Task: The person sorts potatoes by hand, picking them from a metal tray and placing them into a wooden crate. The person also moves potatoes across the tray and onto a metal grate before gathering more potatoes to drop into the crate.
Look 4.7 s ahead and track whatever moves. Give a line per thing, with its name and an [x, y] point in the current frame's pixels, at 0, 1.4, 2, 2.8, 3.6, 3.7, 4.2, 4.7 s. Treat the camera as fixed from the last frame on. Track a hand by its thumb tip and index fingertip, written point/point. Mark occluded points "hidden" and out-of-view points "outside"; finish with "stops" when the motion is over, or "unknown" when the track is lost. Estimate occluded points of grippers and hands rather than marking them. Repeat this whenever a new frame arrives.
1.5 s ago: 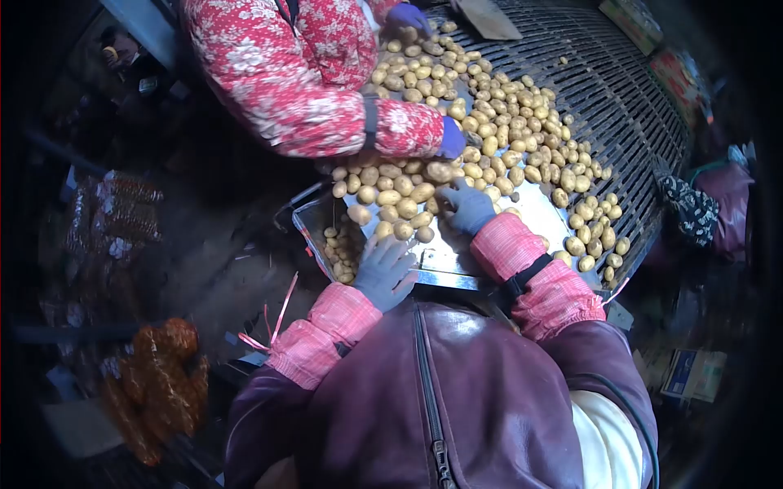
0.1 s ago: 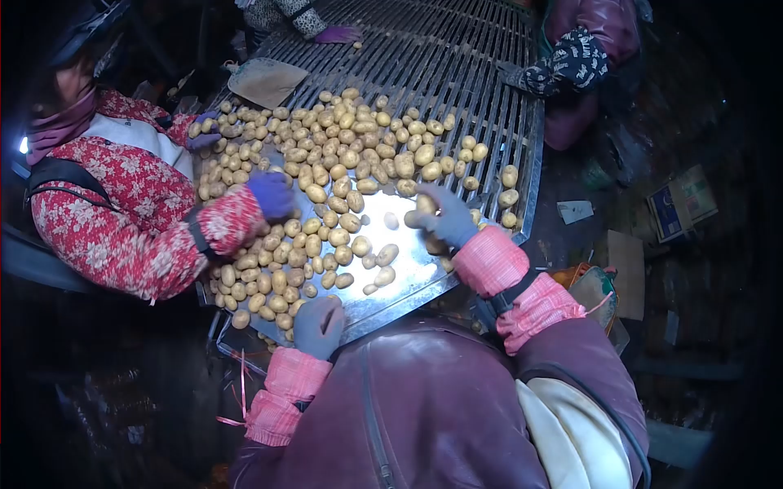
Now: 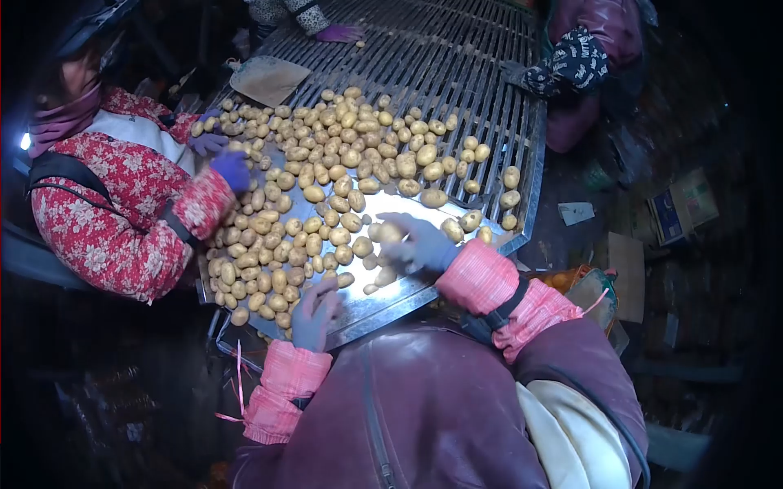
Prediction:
handful of yellow potatoes: [389, 232] [333, 315] [308, 312] [317, 319] [322, 310] [323, 310] [323, 307] [300, 363]
oval yellow potato: hidden hidden hidden [463, 225] [490, 187] [507, 172] [501, 174] [284, 384]
left hand: [332, 295]/[335, 283] [324, 295]/[341, 282] [290, 292]/[324, 278] [282, 287]/[335, 274] [290, 282]/[342, 277] [291, 280]/[341, 272] [296, 282]/[328, 270] [258, 359]/[288, 340]
right hand: [384, 251]/[381, 220] [350, 288]/[345, 262] [356, 272]/[350, 239] [334, 316]/[317, 290] [477, 193]/[488, 182] [493, 181]/[507, 164] [497, 187]/[499, 173] [323, 369]/[303, 351]

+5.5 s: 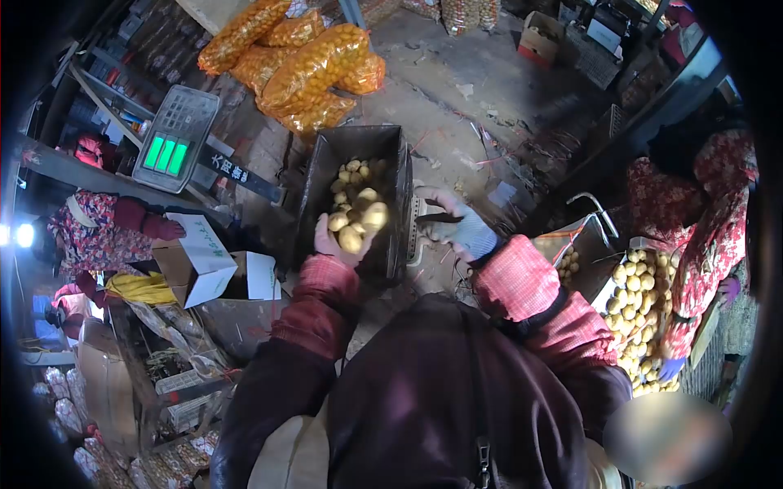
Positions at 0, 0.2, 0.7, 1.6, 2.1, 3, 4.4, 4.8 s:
left hand: [322, 213]/[345, 207] [321, 218]/[335, 223] [573, 274]/[577, 262] [601, 372]/[608, 369] [602, 373]/[608, 369] [598, 367]/[603, 363] [594, 370]/[608, 364] [588, 369]/[606, 362]
right hand: [428, 234]/[417, 198] [493, 241]/[481, 214] [592, 375]/[596, 358] [583, 475]/[581, 476] [596, 463]/[604, 465] [568, 471]/[569, 473] [569, 469]/[573, 470] [606, 452]/[612, 455]

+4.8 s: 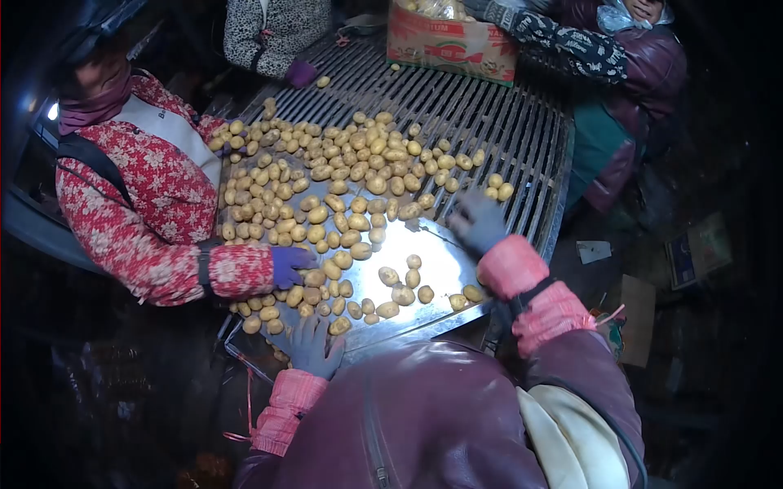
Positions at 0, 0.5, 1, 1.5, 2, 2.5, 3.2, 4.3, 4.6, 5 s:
left hand: [342, 342]/[327, 322] [341, 345]/[326, 326] [341, 345]/[326, 326] [340, 343]/[327, 326] [336, 343]/[326, 328] [337, 342]/[328, 327] [336, 344]/[326, 324] [298, 293]/[279, 268] [264, 254]/[253, 238] [255, 266]/[245, 266]
right hand: [452, 218]/[457, 198] [426, 179]/[427, 170] [388, 188]/[383, 167] [411, 148]/[404, 134] [454, 155]/[449, 157] [509, 306]/[510, 321] [469, 342]/[466, 343] [436, 292]/[437, 283] stops

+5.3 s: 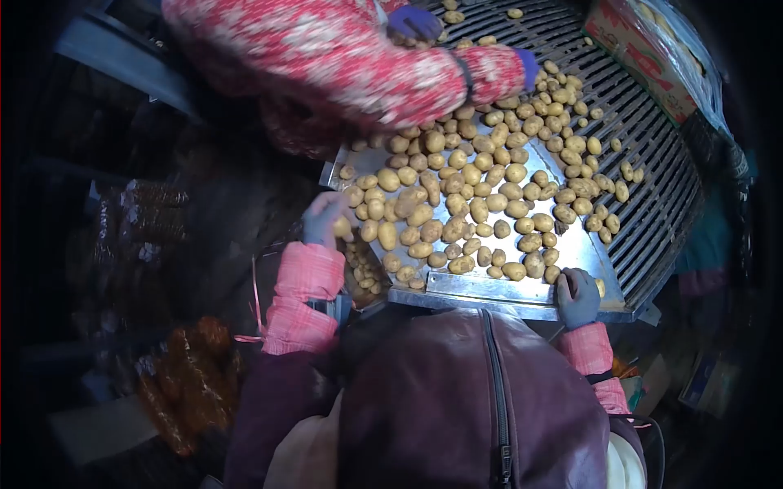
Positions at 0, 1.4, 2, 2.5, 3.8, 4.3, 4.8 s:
pair of yellow potatoes: [341, 227] [433, 270] [432, 274] [416, 264] [457, 260] [463, 258] [462, 272]
left hand: [344, 201]/[348, 199] [450, 267]/[449, 251] [446, 269]/[444, 254] [436, 257]/[431, 243] [452, 231]/[464, 233] [462, 232]/[471, 234] [467, 247]/[479, 250]
right hand: [562, 278]/[566, 276] [506, 270]/[507, 240] [557, 197]/[561, 172] [562, 161]/[566, 144] [553, 77]/[559, 62] [527, 156]/[521, 133] [579, 160]/[581, 139]

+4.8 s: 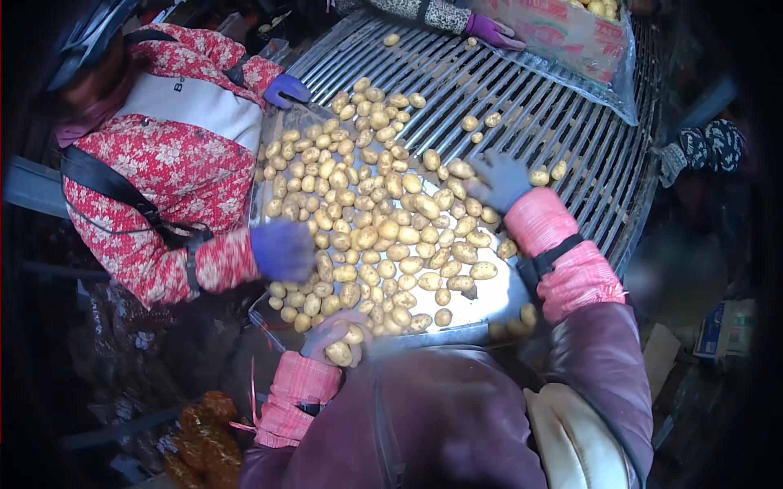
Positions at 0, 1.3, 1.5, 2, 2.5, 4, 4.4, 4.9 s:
pair of yellow potatoes: [344, 346] [305, 395] [306, 398] [295, 407] [290, 410] [285, 397] [320, 379] [328, 373]
handful of small potatoes: hidden hidden hidden hidden hidden [293, 372] [416, 412] [495, 356]
left hand: [340, 326]/[362, 320] [295, 383]/[313, 370] [295, 385]/[311, 372] [282, 396]/[297, 384] [277, 400]/[293, 388] [267, 384]/[287, 375] [316, 369]/[333, 354] [328, 357]/[341, 351]
right hand: [471, 187]/[472, 160] [337, 307]/[331, 290] [326, 286]/[313, 274] [325, 279]/[320, 267] [254, 287]/[250, 278] [284, 347]/[274, 357] [422, 392]/[398, 399] [507, 349]/[507, 343]

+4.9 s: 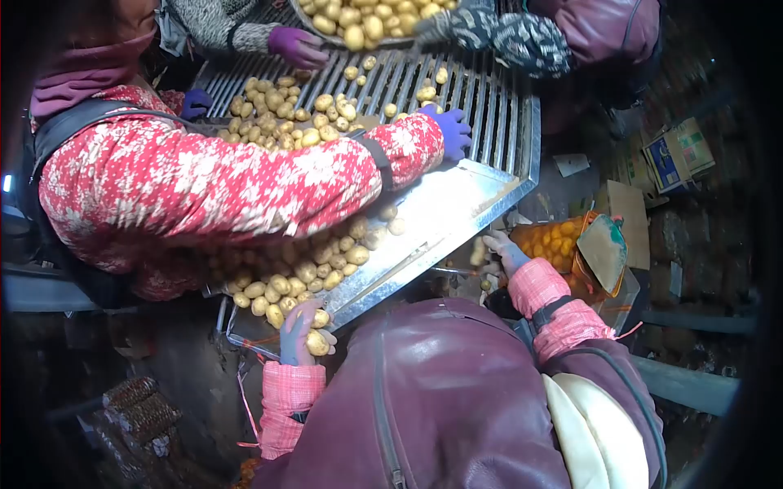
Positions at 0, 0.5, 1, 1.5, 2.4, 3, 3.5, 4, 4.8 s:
pair of yellow potatoes: [318, 333] [313, 333] [311, 329] [314, 328] [336, 294] [335, 295] [337, 296] [336, 297] [331, 291]
large oblong potato: hidden hidden [423, 154] [419, 148] [585, 244] [612, 280] hidden hidden hidden
left hand: [308, 308]/[321, 304] [300, 310]/[317, 306] [297, 306]/[313, 299] [299, 304]/[316, 300] [324, 266]/[339, 264] [319, 259]/[338, 260] [321, 266]/[338, 268] stops
right hand: [485, 237]/[483, 238] [434, 196]/[434, 199] [438, 167]/[435, 175] [414, 163]/[419, 147] [595, 229]/[581, 235] [620, 269]/[620, 274] [613, 211]/[614, 203] [455, 137]/[455, 118] [432, 185]/[430, 173]

